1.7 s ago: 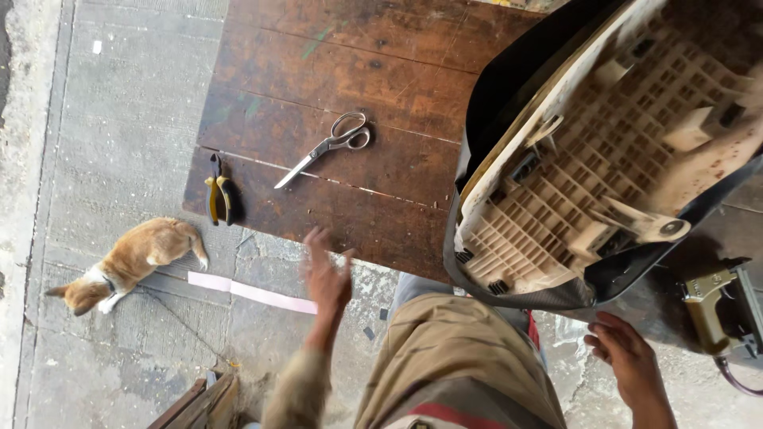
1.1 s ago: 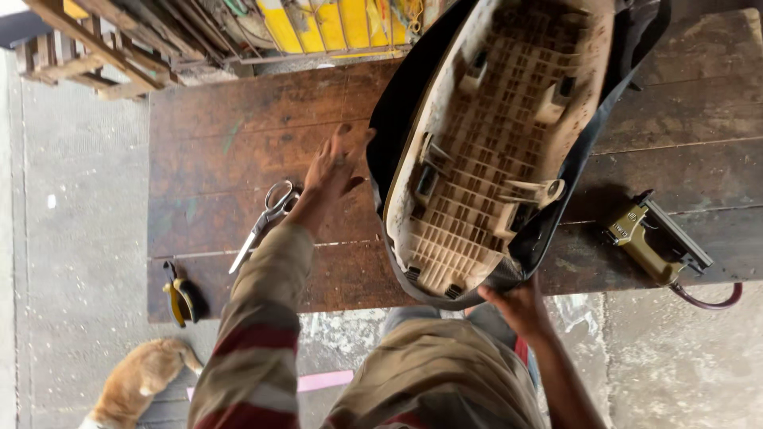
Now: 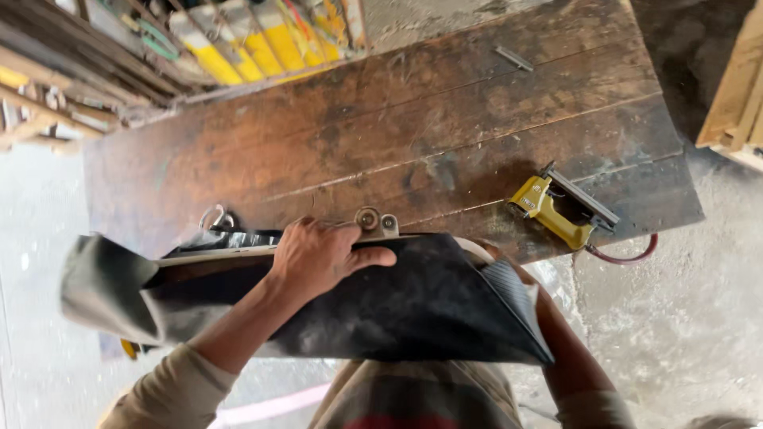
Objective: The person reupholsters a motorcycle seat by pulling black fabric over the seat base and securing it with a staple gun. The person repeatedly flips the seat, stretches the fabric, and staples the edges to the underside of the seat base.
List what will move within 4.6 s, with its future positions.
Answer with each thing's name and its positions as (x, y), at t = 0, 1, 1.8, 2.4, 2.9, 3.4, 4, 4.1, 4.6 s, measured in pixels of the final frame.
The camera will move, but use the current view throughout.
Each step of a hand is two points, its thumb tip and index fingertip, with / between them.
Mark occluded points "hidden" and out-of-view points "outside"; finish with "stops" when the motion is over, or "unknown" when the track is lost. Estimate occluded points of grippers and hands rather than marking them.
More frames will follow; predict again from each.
motorcycle seat with black cover: (316, 296) (302, 263) (296, 242) (298, 264) (286, 258) (325, 283) (326, 294) (324, 297) (320, 298)
left hand: (393, 261)/(337, 255) (411, 224)/(389, 180) (392, 169)/(389, 166) (416, 176)/(408, 182) (422, 187)/(424, 188) (457, 190)/(425, 199) (456, 224)/(447, 228) (453, 234)/(443, 233) (436, 239)/(432, 240)
right hand: (465, 275)/(461, 255) (443, 210)/(452, 194) (407, 165)/(428, 161) (475, 211)/(485, 200) (463, 211)/(490, 218) (465, 218)/(484, 211) (450, 225)/(471, 204) (437, 241)/(467, 200) (411, 277)/(448, 215)

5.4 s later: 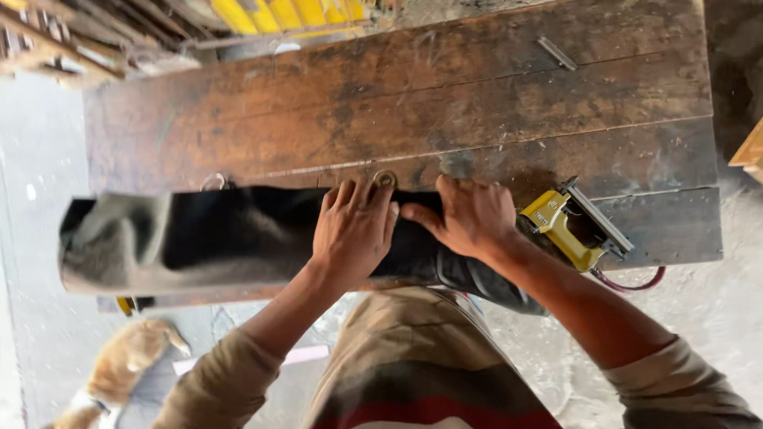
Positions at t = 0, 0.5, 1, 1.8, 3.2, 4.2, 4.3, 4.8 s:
motorcycle seat with black cover: (286, 238) (288, 239) (280, 237) (281, 220) (288, 227) stops
left hand: (395, 205)/(387, 181) (408, 191)/(389, 185) (405, 182)/(389, 185) (430, 175)/(416, 161) (437, 163)/(418, 169) (440, 168)/(421, 168) (437, 166)/(421, 168) (438, 169)/(427, 154)
right hand: (404, 210)/(448, 200) (413, 183)/(434, 192) (400, 279)/(432, 182) (400, 249)/(434, 157) (483, 194)/(500, 158) (510, 179)/(534, 217) (506, 192)/(510, 186) (411, 262)/(453, 168)

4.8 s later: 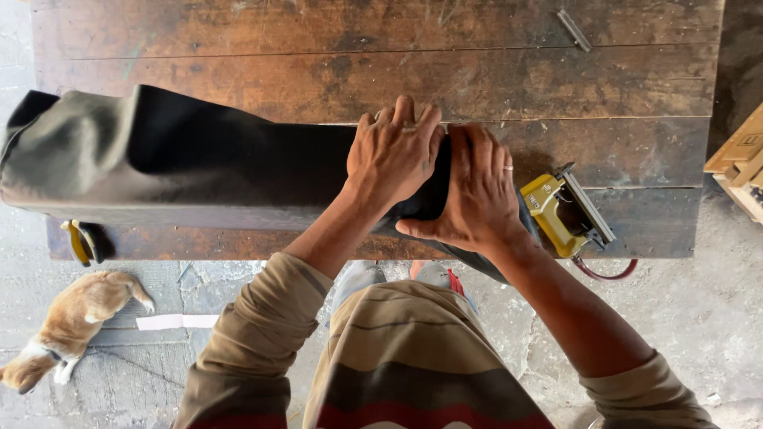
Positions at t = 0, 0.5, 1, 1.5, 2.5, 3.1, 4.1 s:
motorcycle seat with black cover: (265, 176) (271, 165) (276, 160) (274, 167) (291, 205) (308, 216) (306, 221)
left hand: (439, 132)/(429, 114) (445, 136)/(442, 113) (442, 125)/(437, 111) (444, 131)/(431, 130) (355, 269)/(314, 258) (446, 233)/(447, 208) (461, 224)/(451, 218)
right hand: (399, 229)/(455, 132) (407, 202)/(460, 115) (407, 199)/(457, 117) (414, 197)/(457, 133) (414, 223)/(459, 185) (464, 224)/(461, 225) (484, 241)/(486, 234)

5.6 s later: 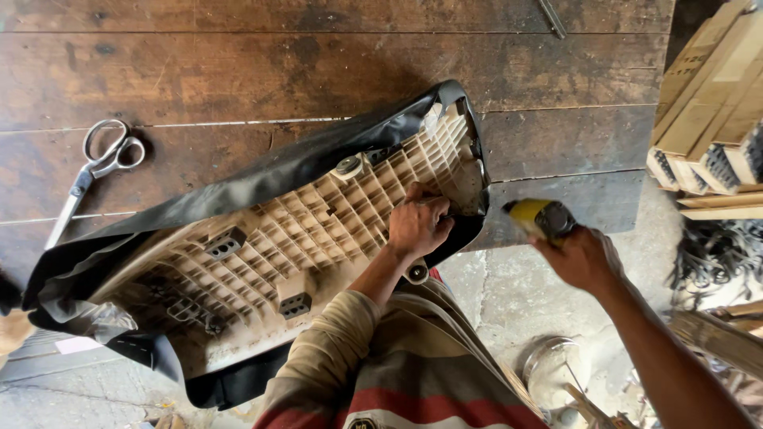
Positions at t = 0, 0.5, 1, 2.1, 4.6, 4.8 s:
motorcycle seat with black cover: (274, 250) (274, 256) (271, 252) (301, 220) (249, 192) (266, 174)
yellow pneumatic staple gun: (546, 223) (514, 228) (501, 235) (540, 175) (548, 210) (548, 210)
left hand: (449, 222)/(443, 213) (456, 223)/(453, 212) (457, 222)/(458, 210) (323, 344)/(296, 328) (259, 115)/(237, 104) (261, 106)/(206, 72)
right hand: (532, 240)/(548, 245) (505, 248)/(526, 247) (493, 259)/(517, 256) (503, 185)/(549, 145) (331, 199)/(307, 70) (346, 186)/(332, 60)

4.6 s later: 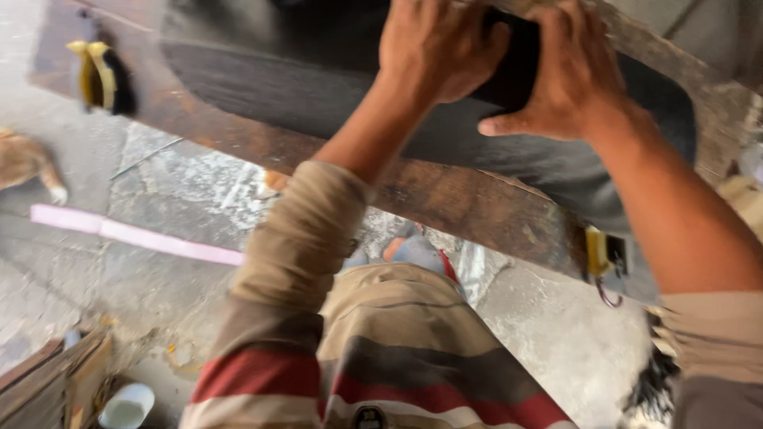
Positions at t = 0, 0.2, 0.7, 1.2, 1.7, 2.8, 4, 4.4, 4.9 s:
motorcycle seat with black cover: (423, 95) (443, 89) (453, 94) (525, 102) (658, 81) outside (740, 158) (662, 148) (636, 144)
left hand: (500, 24)/(472, 15) (515, 15)/outside (347, 77)/(315, 54) (242, 55)/(282, 11) outside outside outside outside outside
right hand: (489, 132)/(542, 14) (500, 129)/(547, 23) (508, 128)/(560, 9) (654, 268)/(746, 174) (593, 253)/(603, 200) (697, 227)/outside outside outside outside

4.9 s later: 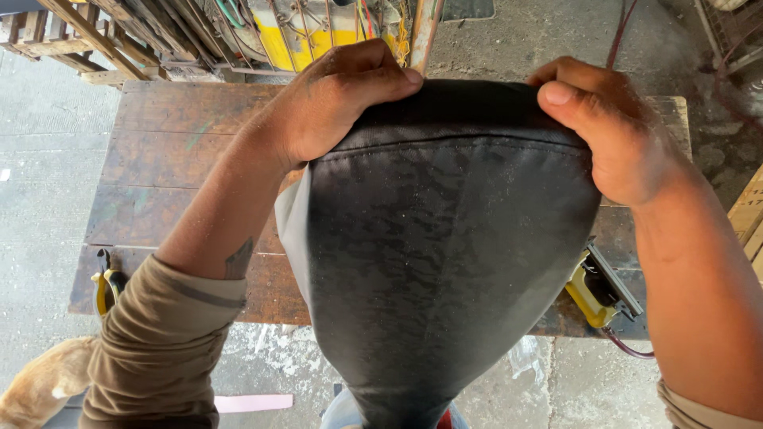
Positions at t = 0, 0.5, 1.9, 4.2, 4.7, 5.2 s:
left hand: (402, 95)/(417, 85) (420, 73)/(412, 109) (442, 101)/(433, 99) unknown
right hand: (554, 88)/(541, 112) (521, 71)/(521, 111) (471, 186)/(516, 108) (468, 190)/(495, 156) (485, 176)/(524, 124) (505, 129)/(516, 122)

